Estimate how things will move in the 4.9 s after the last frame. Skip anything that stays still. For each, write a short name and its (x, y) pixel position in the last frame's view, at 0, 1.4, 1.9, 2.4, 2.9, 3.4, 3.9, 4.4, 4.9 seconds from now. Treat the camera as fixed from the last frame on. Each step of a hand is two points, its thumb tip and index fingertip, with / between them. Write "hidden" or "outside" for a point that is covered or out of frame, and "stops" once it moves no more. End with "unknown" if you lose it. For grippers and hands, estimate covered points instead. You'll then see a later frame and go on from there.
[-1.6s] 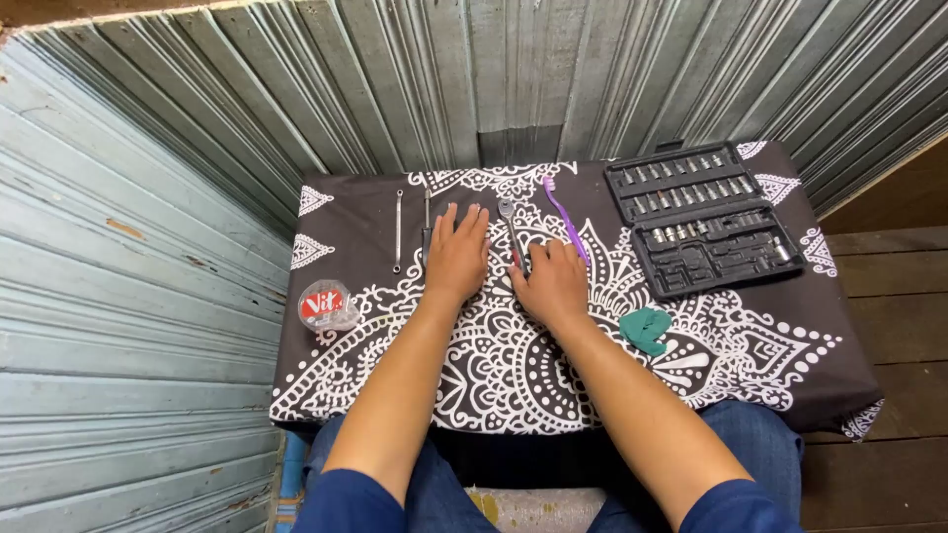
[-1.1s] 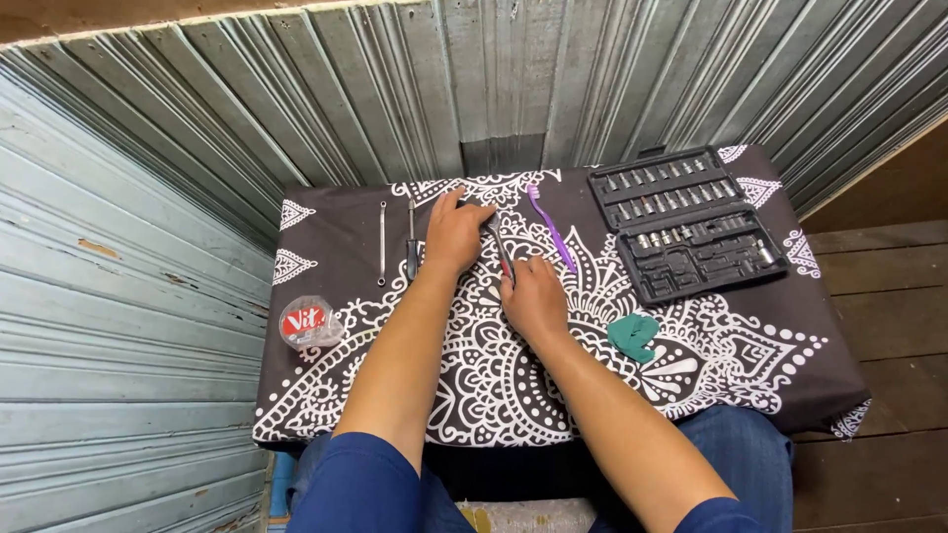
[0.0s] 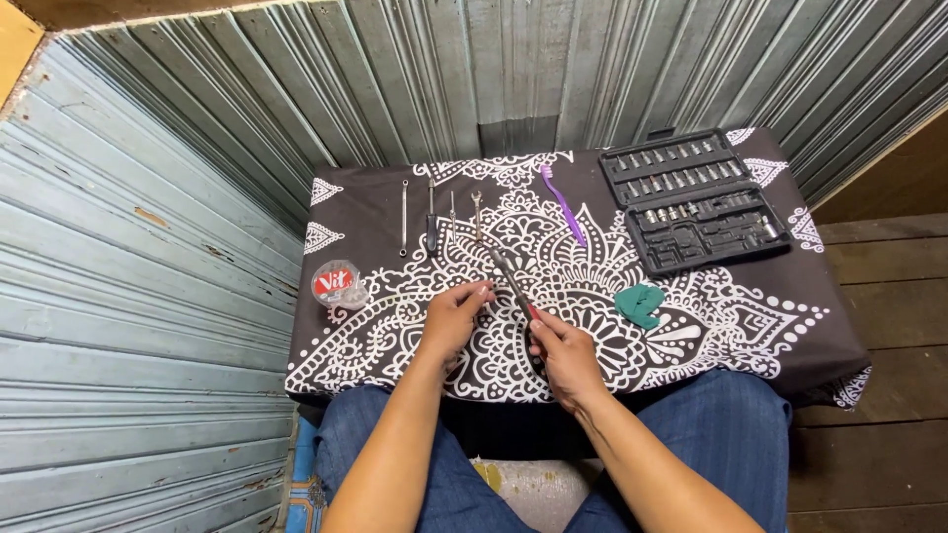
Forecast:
ratchet wrench with red and black handle: (517, 292) (479, 297) (505, 286) (513, 290) (519, 281) stops
green cloth: (640, 305) (617, 299) (539, 261) (543, 270) (560, 274) (562, 279) (558, 286) stops
left hand: (486, 290)/(492, 285) (474, 292)/(487, 293) (495, 300)/(503, 286) (505, 295)/(512, 282) (493, 286)/(503, 287) (493, 287)/(503, 288) (493, 288)/(502, 286) (495, 285)/(501, 283) (500, 285)/(504, 276)
right hand: (532, 322)/(532, 312) (624, 304)/(631, 296) (548, 266)/(544, 243) (540, 275)/(539, 260) (559, 274)/(555, 259) (556, 277)/(551, 261) stops

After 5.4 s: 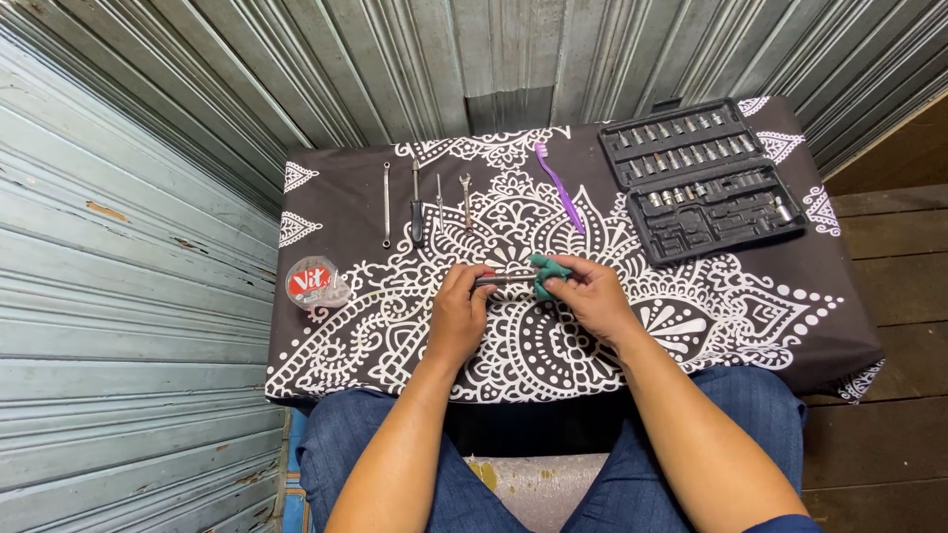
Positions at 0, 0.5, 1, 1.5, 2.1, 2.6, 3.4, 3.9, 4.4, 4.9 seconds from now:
right hand: (535, 283)/(539, 255) (552, 271)/(551, 255) (548, 283)/(552, 253) (547, 274)/(552, 257) (549, 277)/(551, 247) (551, 275)/(550, 241) (569, 257)/(566, 258) (557, 267)/(559, 252) stops

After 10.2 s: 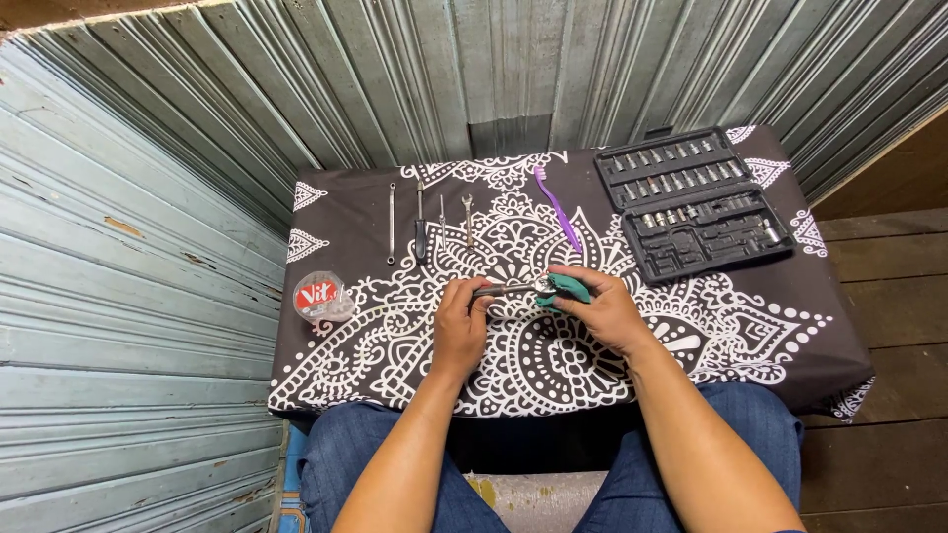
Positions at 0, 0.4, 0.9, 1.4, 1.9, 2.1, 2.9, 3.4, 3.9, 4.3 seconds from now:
right hand: (553, 300)/(552, 264) (551, 296)/(553, 270) (569, 288)/(554, 263) (555, 289)/(554, 269) (574, 291)/(568, 252) (573, 296)/(563, 263) (554, 292)/(562, 264) stops

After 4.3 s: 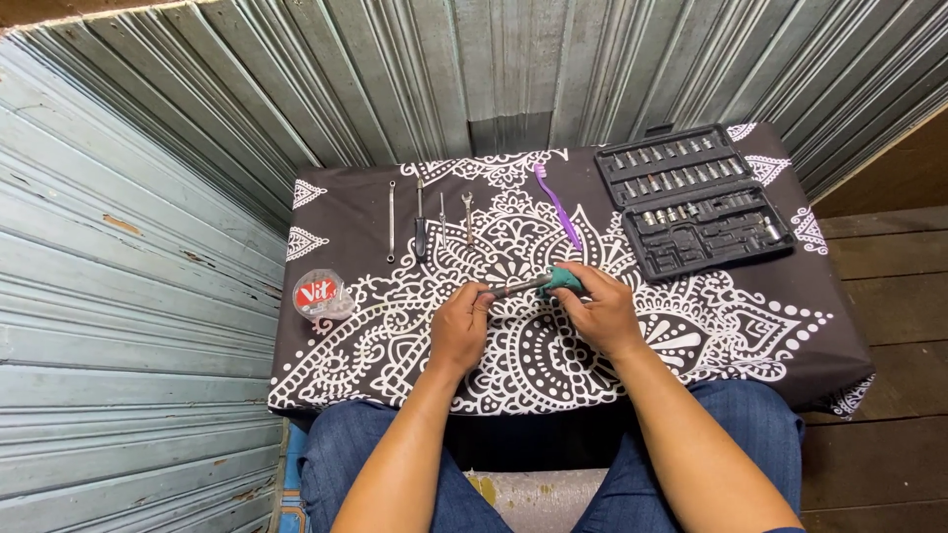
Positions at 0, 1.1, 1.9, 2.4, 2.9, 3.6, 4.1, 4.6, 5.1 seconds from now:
left hand: (489, 291)/(492, 299) (499, 294)/(497, 296) (500, 298)/(496, 291) (496, 293)/(493, 284) (495, 293)/(492, 285) (499, 295)/(496, 286) (498, 294)/(494, 283) stops

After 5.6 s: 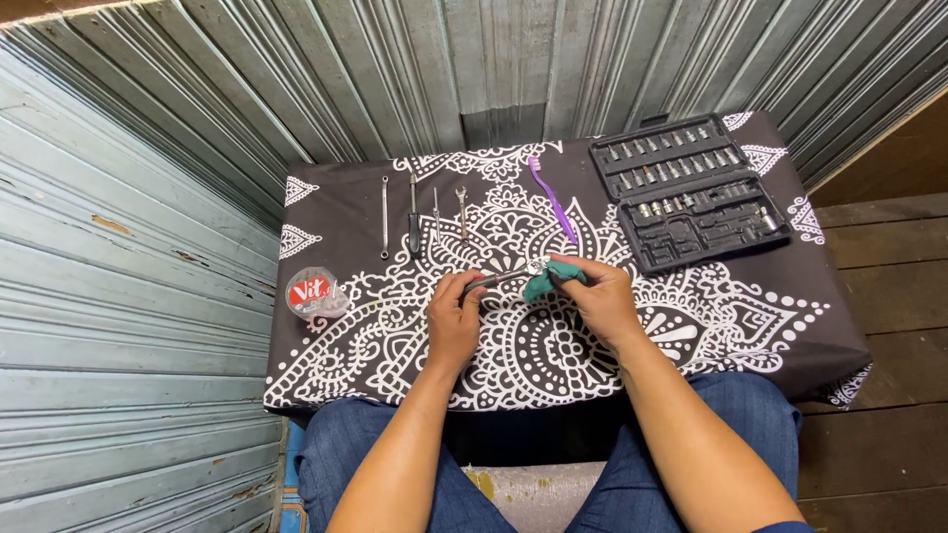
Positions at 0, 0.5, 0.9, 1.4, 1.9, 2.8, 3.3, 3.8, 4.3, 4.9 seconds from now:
ratchet wrench with red and black handle: (499, 277) (507, 275) (550, 253) (545, 267) (522, 279) (521, 285) (519, 285) (521, 281) (516, 285) (526, 276)
green cloth: (550, 280) (542, 300) (542, 300) (512, 284) (490, 288) (489, 286) (491, 290) (510, 283) (503, 286) (492, 298)
left hand: (483, 284)/(483, 277) (487, 280)/(488, 276) (526, 305)/(508, 286) (500, 293)/(508, 291) (476, 283)/(487, 272) (476, 281)/(483, 272) (483, 281)/(486, 279) (512, 288)/(509, 276) (516, 291)/(519, 285) (484, 276)/(489, 275)
right hand: (556, 278)/(556, 252) (560, 285)/(555, 239) (592, 251)/(586, 238) (581, 262)/(574, 251) (558, 278)/(552, 264) (553, 283)/(547, 268) (553, 282)/(548, 268) (551, 281)/(546, 266) (545, 284)/(540, 269) (563, 276)/(558, 261)

